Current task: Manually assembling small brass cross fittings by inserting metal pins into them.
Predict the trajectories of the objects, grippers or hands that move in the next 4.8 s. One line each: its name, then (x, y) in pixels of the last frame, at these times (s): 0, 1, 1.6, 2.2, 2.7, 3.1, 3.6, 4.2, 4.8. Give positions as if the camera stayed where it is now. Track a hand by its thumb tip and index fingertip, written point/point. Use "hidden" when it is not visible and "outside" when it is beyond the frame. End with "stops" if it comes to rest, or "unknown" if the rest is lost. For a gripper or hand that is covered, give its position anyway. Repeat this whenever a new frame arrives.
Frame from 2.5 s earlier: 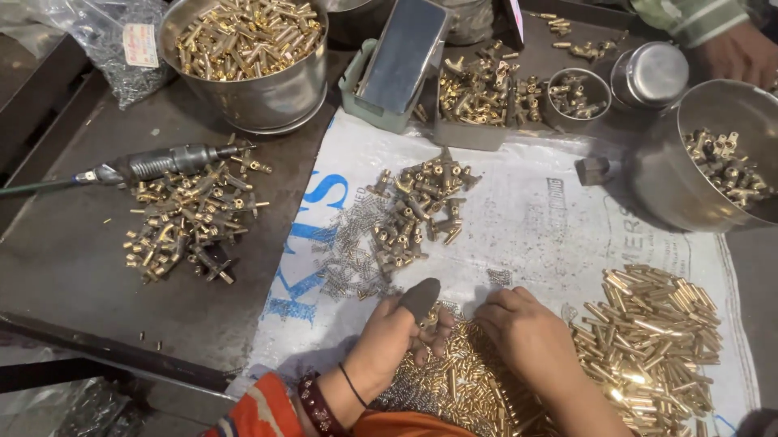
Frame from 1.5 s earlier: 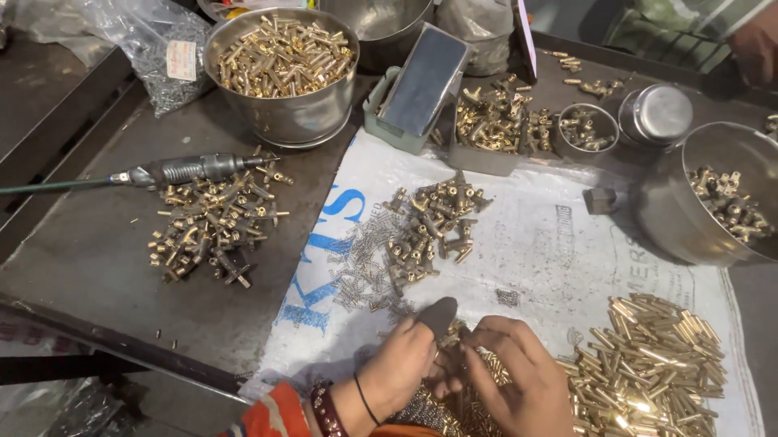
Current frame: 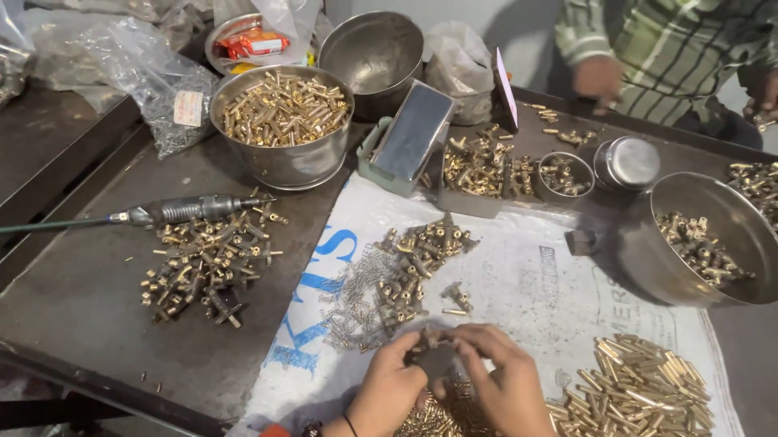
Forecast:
brass cross fitting: (432, 339) (451, 380) (449, 397) (442, 368) (447, 366) (444, 375) (460, 380) (463, 395) (450, 389)
left hand: (438, 364)/(448, 344) (448, 402)/(468, 379) (465, 419)/(478, 401) (456, 388)/(466, 371) (451, 394)/(467, 375) (447, 397)/(458, 383) (458, 410)/(481, 389) (460, 422)/(481, 410) (448, 374)/(461, 396)
right hand: (461, 351)/(455, 334) (503, 383)/(495, 362) (460, 393)/(465, 388) (581, 415)/(581, 389) (535, 381)/(535, 366) (482, 398)/(476, 378) (489, 373)/(481, 355) (488, 391)/(484, 373) (482, 391)/(478, 370)

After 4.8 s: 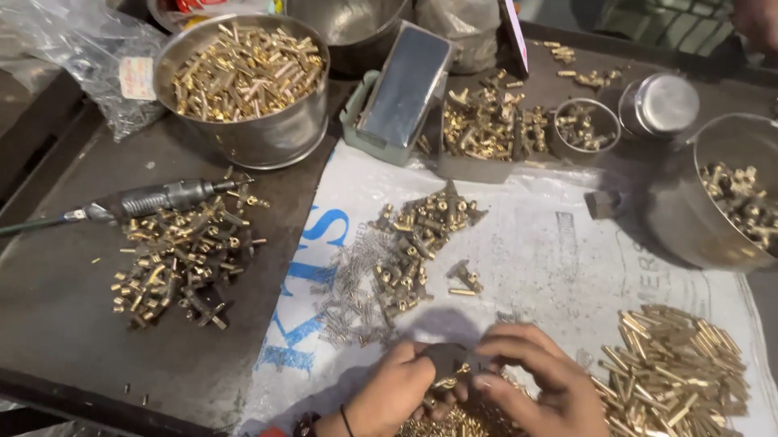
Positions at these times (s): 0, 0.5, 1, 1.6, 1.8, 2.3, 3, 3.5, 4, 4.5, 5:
brass cross fitting: (452, 376) (452, 416) (430, 371) (436, 394) (432, 413) hidden hidden hidden hidden hidden hidden
brass cross fitting: (464, 276) (464, 276) (464, 276) (464, 276) (464, 276) (463, 289) (297, 249) (421, 336) (412, 327) (424, 332) (422, 323)
left hand: (450, 361)/(464, 383) (473, 376)/(478, 404) (439, 335)/(449, 371) (444, 348)/(459, 366) (462, 369)/(473, 388) (436, 333)/(448, 331) (309, 269)/(305, 233) (424, 358)/(434, 326) (421, 347)/(426, 319) (424, 350)/(437, 325) (437, 346)/(448, 328)
right hand: (487, 379)/(482, 357) (491, 389)/(486, 365) (493, 376)/(484, 353) (463, 387)/(466, 373) (476, 384)/(479, 374) (482, 288)/(475, 273) (427, 364)/(431, 350) (451, 350)/(448, 333) (451, 365)/(445, 351) (465, 337)/(459, 320) (480, 287)/(478, 270)

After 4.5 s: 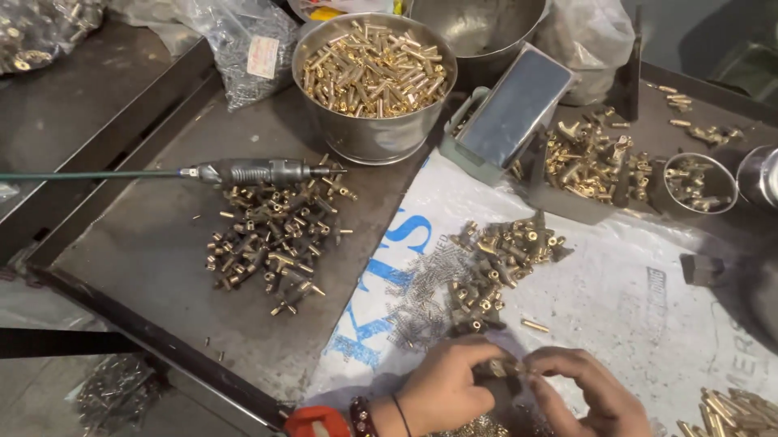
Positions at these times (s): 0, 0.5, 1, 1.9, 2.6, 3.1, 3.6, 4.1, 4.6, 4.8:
brass cross fitting: (498, 367) (495, 357) (500, 362) (475, 365) (476, 369) hidden hidden hidden hidden hidden
pile of brass cross fittings: (498, 267) (498, 267) (498, 267) (498, 267) (498, 267) (491, 262) (478, 302) (491, 316) (496, 320) (489, 320)
left hand: (494, 386)/(511, 363) (506, 384)/(519, 367) (507, 385)/(514, 366) (481, 338)/(494, 369) (476, 336)/(491, 352) (485, 331)/(490, 370) (475, 344)/(490, 365) (469, 382)/(500, 373) (542, 403)/(556, 379) (554, 407)/(565, 377)
right hand: (534, 381)/(532, 362) (558, 332)/(557, 314) (541, 364)/(535, 344) (507, 424)/(504, 399) (493, 374)/(500, 360) (524, 243)/(528, 224) (506, 285)/(505, 271) (563, 349)/(569, 308) (579, 347)/(568, 314) (589, 348)/(592, 328)

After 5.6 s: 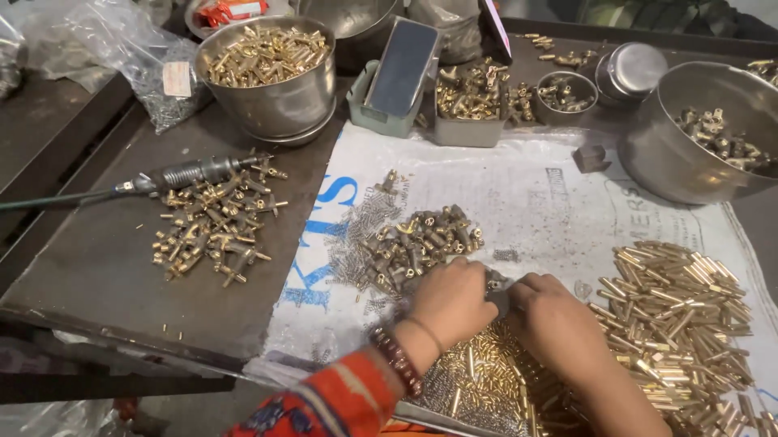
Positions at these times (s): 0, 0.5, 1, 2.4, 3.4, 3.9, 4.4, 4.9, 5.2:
brass cross fitting: (495, 282) (489, 300) (490, 326) (436, 344) (408, 332) (407, 309) (415, 323) hidden hidden
brass cross fitting: hidden hidden hidden hidden hidden hidden hidden (495, 237) (454, 254)
left hand: (484, 304)/(478, 286) (463, 328)/(493, 299) (469, 350)/(497, 325) (438, 372)/(455, 355) (413, 308)/(428, 331) (402, 276)/(425, 303) (410, 294)/(431, 305) (456, 264)/(475, 280) (447, 272)/(468, 261)
right hand: (511, 315)/(513, 300) (515, 309)/(514, 293) (513, 334)/(515, 324) (458, 336)/(450, 332) (490, 272)/(485, 260) (456, 289)/(456, 276) (436, 313)/(436, 296) (504, 226)/(505, 222) (490, 275)/(492, 263)

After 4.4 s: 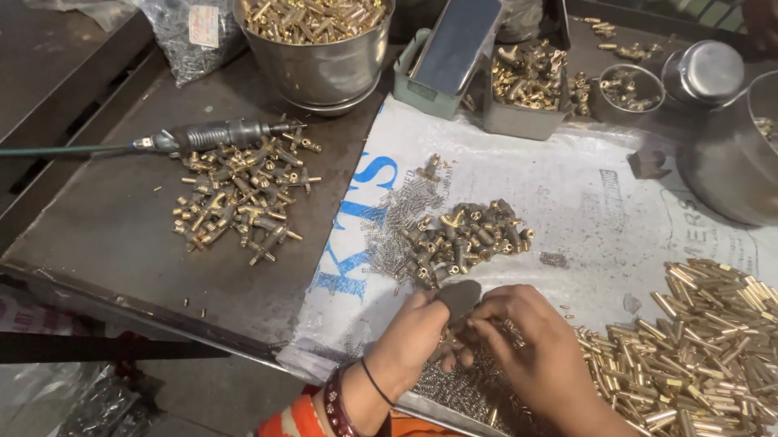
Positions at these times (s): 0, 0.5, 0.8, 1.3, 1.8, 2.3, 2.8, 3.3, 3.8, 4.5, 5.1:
brass cross fitting: hidden (540, 243) (504, 260) (493, 290) (518, 299) (504, 295) (511, 297) (510, 319) (500, 293) (508, 307) (517, 314)
left hand: (453, 300)/(475, 314) (507, 273)/(525, 291) (494, 280)/(517, 270) (501, 307)/(505, 279) (516, 324)/(518, 297) (510, 319)/(518, 290) (516, 321)/(521, 297) (516, 331)/(530, 302) (509, 313)/(530, 297) (500, 332)/(520, 305) (518, 339)/(529, 320)
right hand: (485, 324)/(488, 307) (553, 234)/(552, 229) (540, 286)/(540, 273) (548, 308)/(556, 295) (570, 300)/(568, 280) (551, 312)/(544, 293) (559, 312)/(550, 292) (540, 321)/(536, 299) (649, 323)/(653, 312) (550, 319)/(538, 299) (553, 310)/(540, 306)

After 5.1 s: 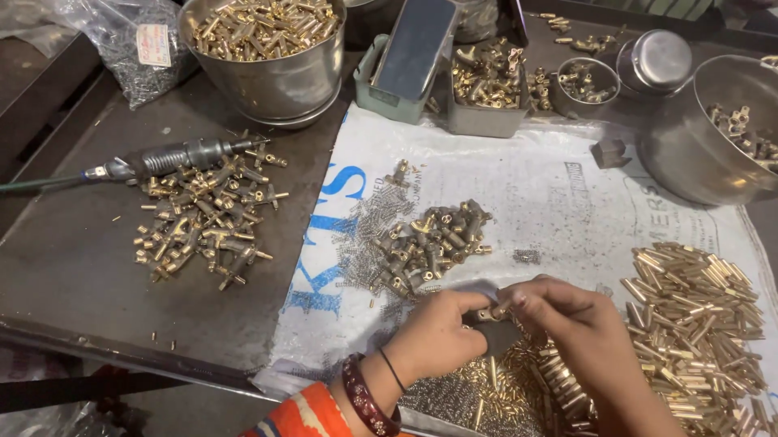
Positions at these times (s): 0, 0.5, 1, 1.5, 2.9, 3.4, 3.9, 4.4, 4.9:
brass cross fitting: (489, 313) (486, 316) (479, 306) (471, 300) (463, 350) (456, 322) (443, 318) (451, 322) (450, 327)
short brass tube: (503, 308) (499, 313) (473, 197) stops
left hand: (491, 338)/(500, 317) (481, 340)/(495, 324) (493, 327)/(504, 312) (477, 321)/(490, 302) (495, 329)/(508, 328) (473, 283)/(491, 303) (448, 266)/(470, 289) (462, 275)/(475, 291) (469, 290)/(483, 297)
right hand: (523, 306)/(510, 302) (536, 296)/(506, 300) (657, 268)/(662, 255) (613, 297)/(613, 283) (500, 318)/(505, 304) (519, 310)/(515, 293) (510, 298)/(512, 288) (483, 309)/(488, 294) (493, 322)/(502, 309)

